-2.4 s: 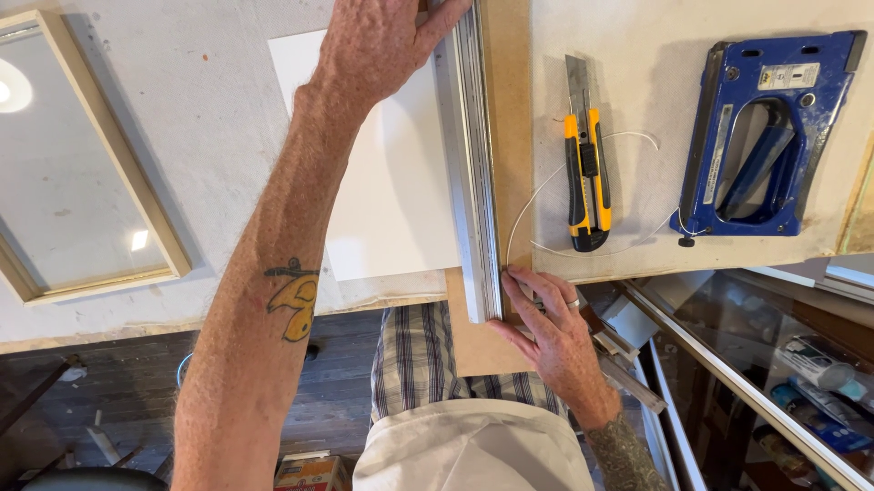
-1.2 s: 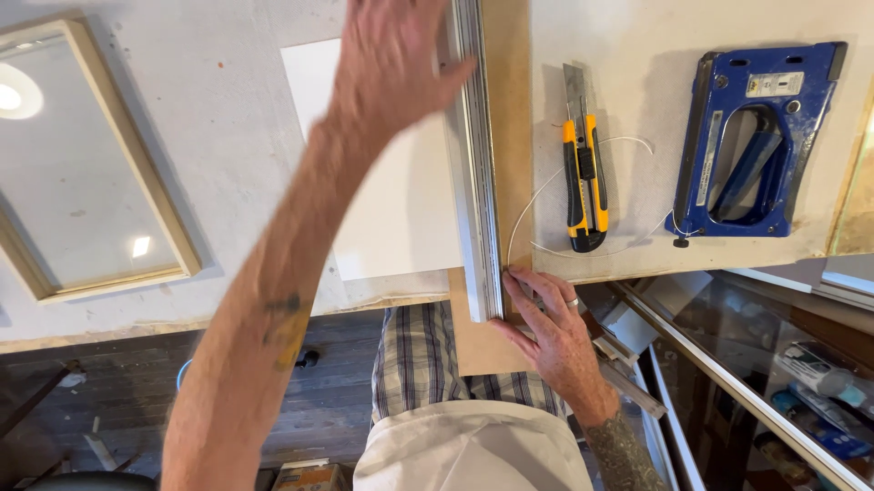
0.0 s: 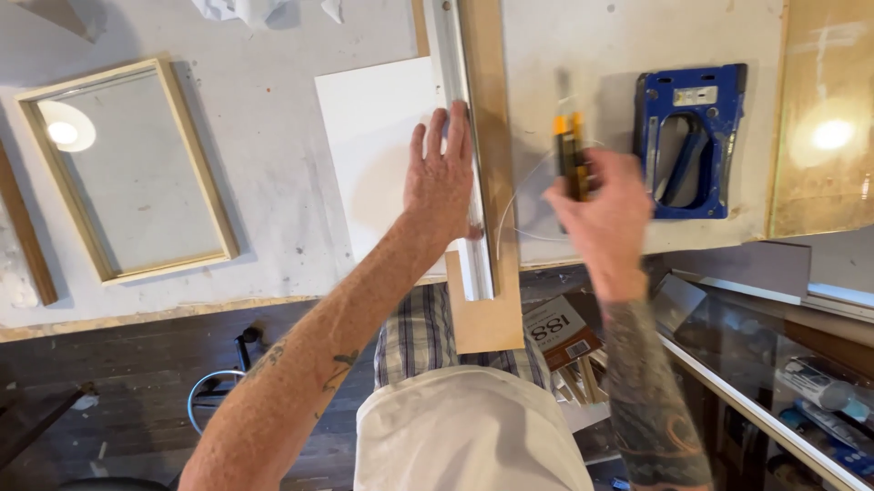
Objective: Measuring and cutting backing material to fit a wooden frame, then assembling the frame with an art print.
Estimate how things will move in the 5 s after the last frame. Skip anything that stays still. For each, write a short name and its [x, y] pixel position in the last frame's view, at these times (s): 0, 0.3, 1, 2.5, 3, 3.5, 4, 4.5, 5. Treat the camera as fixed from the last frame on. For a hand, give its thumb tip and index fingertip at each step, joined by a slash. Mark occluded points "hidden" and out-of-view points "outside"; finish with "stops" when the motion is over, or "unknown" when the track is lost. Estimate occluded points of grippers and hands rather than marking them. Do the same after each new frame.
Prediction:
yellow and black utility knife: [571, 147] [552, 139] [471, 100] [481, 181] [492, 227] [499, 283] [570, 250] [558, 154] [558, 154]
left hand: [475, 240]/[467, 128] [475, 241]/[463, 133] [470, 244]/[466, 123] [470, 241]/[460, 112] [476, 240]/[460, 112] [473, 243]/[458, 115] [474, 242]/[460, 113] [413, 186]/[346, 151] [348, 176]/[319, 169]
right hand: [558, 188]/[582, 159] [540, 183]/[572, 130] [474, 141]/[479, 76] [478, 225]/[487, 171] [487, 273]/[497, 221] [497, 326]/[506, 274] [544, 275]/[586, 227] [478, 195]/[519, 147] [446, 261]/[477, 196]

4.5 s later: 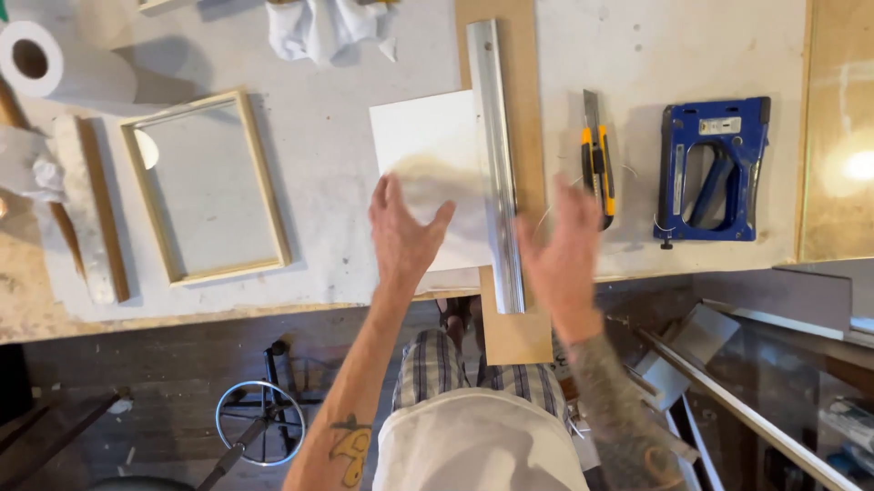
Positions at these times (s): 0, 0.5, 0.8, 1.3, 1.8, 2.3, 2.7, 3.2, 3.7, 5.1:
art print sheet with white back: [440, 181] [433, 187] [437, 190] [431, 191] [255, 278] [195, 229] [179, 197] [184, 190] [185, 189] [176, 185]
left hand: [456, 205]/[396, 174] [395, 196]/[368, 190] [390, 196]/[381, 188] [379, 193]/[367, 183] [183, 311]/[176, 300] [159, 254]/[147, 239] [157, 231]/[139, 212] [154, 228]/[139, 206] [163, 230]/[147, 207] [151, 224]/[142, 205]
right hand: [516, 214]/[556, 171] [483, 275]/[515, 216] [504, 267]/[522, 222] [521, 262]/[522, 237] [366, 274]/[368, 245] [276, 243]/[281, 220] [248, 217]/[255, 197] [251, 211]/[260, 192] [251, 212]/[254, 192] [223, 197]/[241, 169]

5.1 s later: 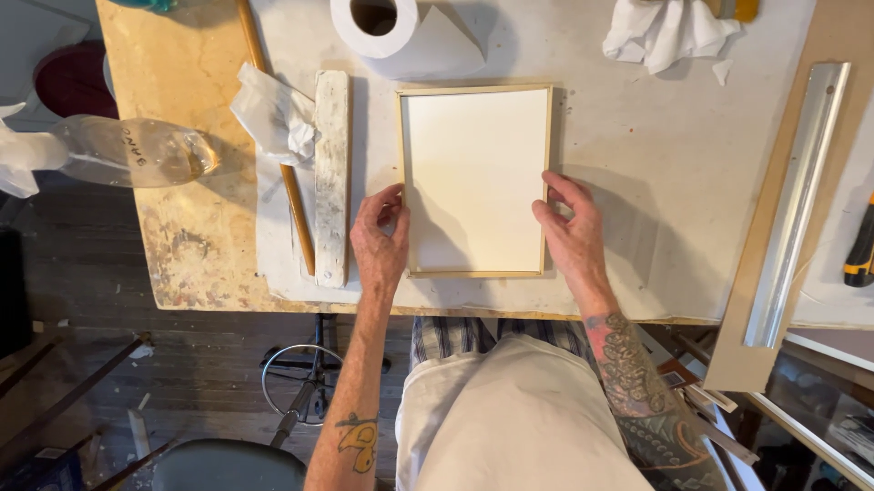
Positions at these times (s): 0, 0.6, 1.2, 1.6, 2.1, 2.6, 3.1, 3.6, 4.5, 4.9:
art print sheet with white back: [477, 180] [473, 182] [472, 185] [472, 186] [473, 186] [474, 191] [502, 215] [602, 229] [624, 202] [639, 209]
light wooden frame with glass: [475, 180] [475, 180] [475, 180] [475, 180] [475, 180] [472, 191] [493, 214] [597, 226] [619, 211] [630, 215]
left hand: [405, 210]/[400, 188] [407, 210]/[397, 187] [408, 213]/[397, 190] [408, 212]/[398, 190] [408, 213]/[397, 191] [406, 214]/[401, 196] [448, 243]/[430, 214] [623, 267]/[599, 222] [699, 261]/[694, 226] [715, 262]/[712, 229]
right hand: [535, 204]/[546, 174] [541, 196]/[553, 166] [533, 131]/[554, 98] [524, 126]/[550, 97] [518, 129]/[552, 98] [522, 194]/[549, 164] [539, 207]/[561, 178] [638, 217]/[597, 181] [590, 211]/[566, 178] [586, 214]/[563, 170]

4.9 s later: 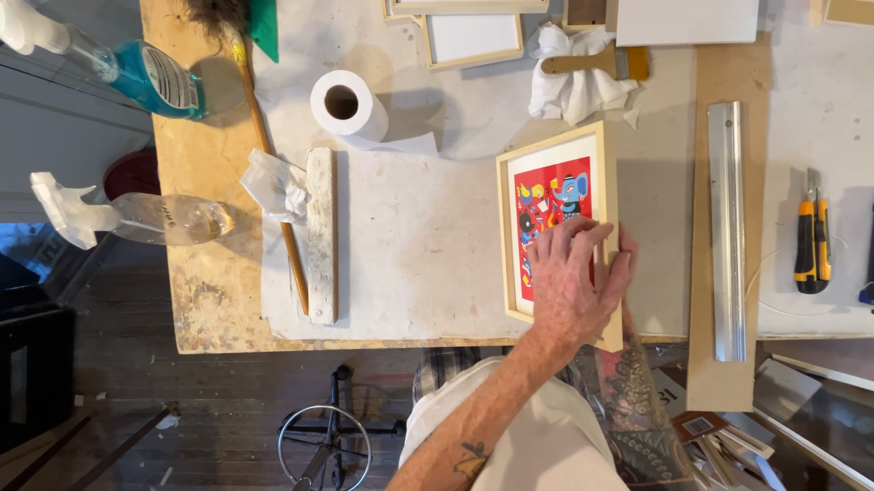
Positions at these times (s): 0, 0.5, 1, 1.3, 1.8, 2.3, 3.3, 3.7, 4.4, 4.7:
metal straightedge ruler: [728, 230] [728, 230] [728, 230] [728, 230] [728, 230] [728, 230] [728, 230] [728, 230] [706, 225] [721, 223]
art print sheet with white back: [557, 222] [512, 232] [474, 240] [471, 243] [479, 243] [464, 241] [527, 232] [641, 243] [628, 245] [613, 235]
light wooden frame with glass: [561, 232] [504, 240] [474, 242] [468, 245] [472, 245] [444, 245] [430, 232] stops
left hand: [621, 258]/[607, 228] [521, 268]/[502, 236] [462, 265]/[439, 232] [450, 263]/[425, 233] [453, 266]/[427, 239] [412, 258]/[393, 236] [422, 297]/[409, 287] [569, 309]/[559, 284] [628, 185]/[610, 186] [589, 185]/[580, 182]
right hand: [516, 231]/[502, 200] [527, 238]/[517, 192] [503, 222]/[518, 206] [505, 235]/[513, 216] [518, 231]/[520, 223] [516, 226]/[523, 220] [591, 255]/[601, 239] [698, 340]/[711, 321] [728, 307]/[733, 307] [750, 309]/[752, 308]

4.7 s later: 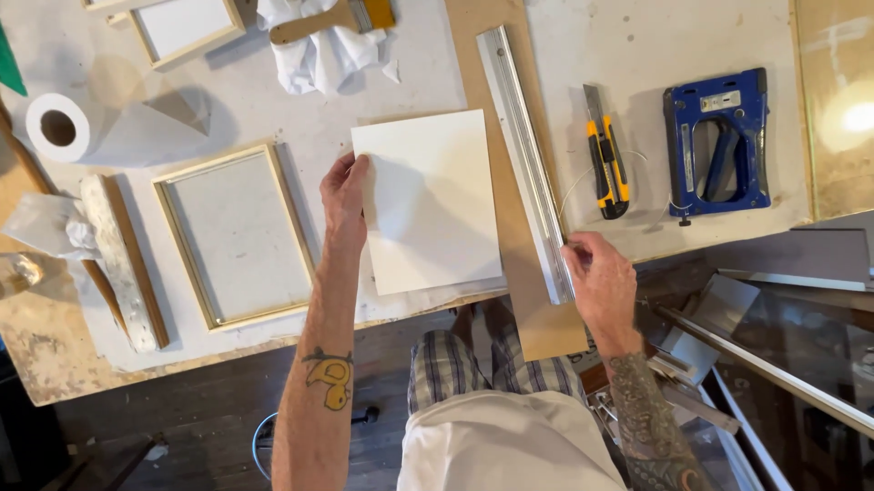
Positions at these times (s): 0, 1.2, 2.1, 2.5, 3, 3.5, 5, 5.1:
metal straightedge ruler: [526, 165] [514, 160] [497, 169] stops
art print sheet with white back: [427, 200] [450, 193] [442, 186] stops
left hand: [367, 157]/[367, 155] [419, 184]/[389, 156] [506, 151]/[479, 98] [510, 161]/[488, 105] [516, 173]/[494, 109] stops
right hand: [562, 250]/[569, 248] [542, 280]/[549, 269] [528, 279]/[534, 264] stops

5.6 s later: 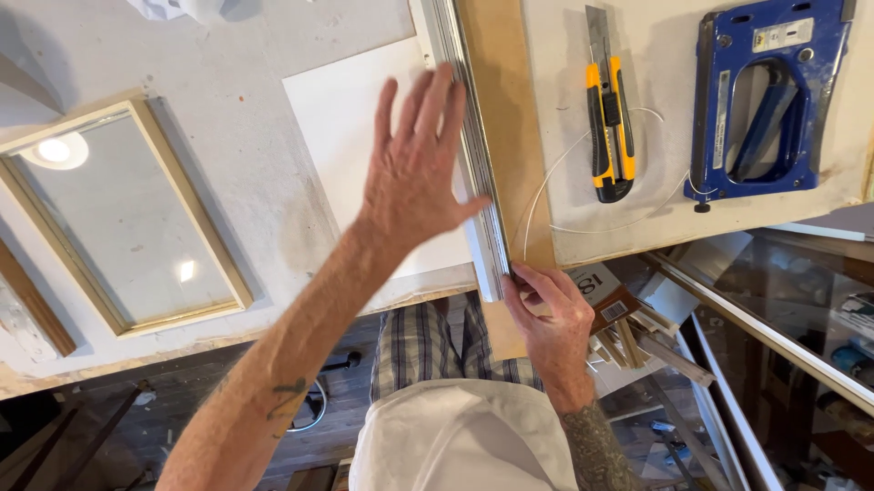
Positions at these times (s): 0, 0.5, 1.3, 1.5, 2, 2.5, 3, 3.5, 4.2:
yellow and black utility knife: [609, 113] [609, 113] [545, 102] [501, 88] [480, 91] [480, 90] [487, 113] [501, 175] [521, 266]
metal straightedge ruler: [466, 136] [464, 132] [462, 116] [464, 117] [461, 117] [463, 122] [470, 130] stops
left hand: [493, 202]/[461, 81] [490, 231]/[464, 97] [493, 230]/[466, 100] [498, 229]/[466, 98] [499, 228]/[469, 99] [494, 230]/[468, 96] [490, 217]/[474, 88] [495, 229]/[469, 90] [494, 229]/[466, 90]
right hand: [504, 282]/[513, 270] [508, 281]/[524, 261] [534, 152]/[568, 84] [501, 144]/[516, 60] [489, 145]/[494, 68] [486, 140]/[485, 70] [491, 168]/[494, 98] [505, 224]/[512, 165] [524, 309]/[528, 256]

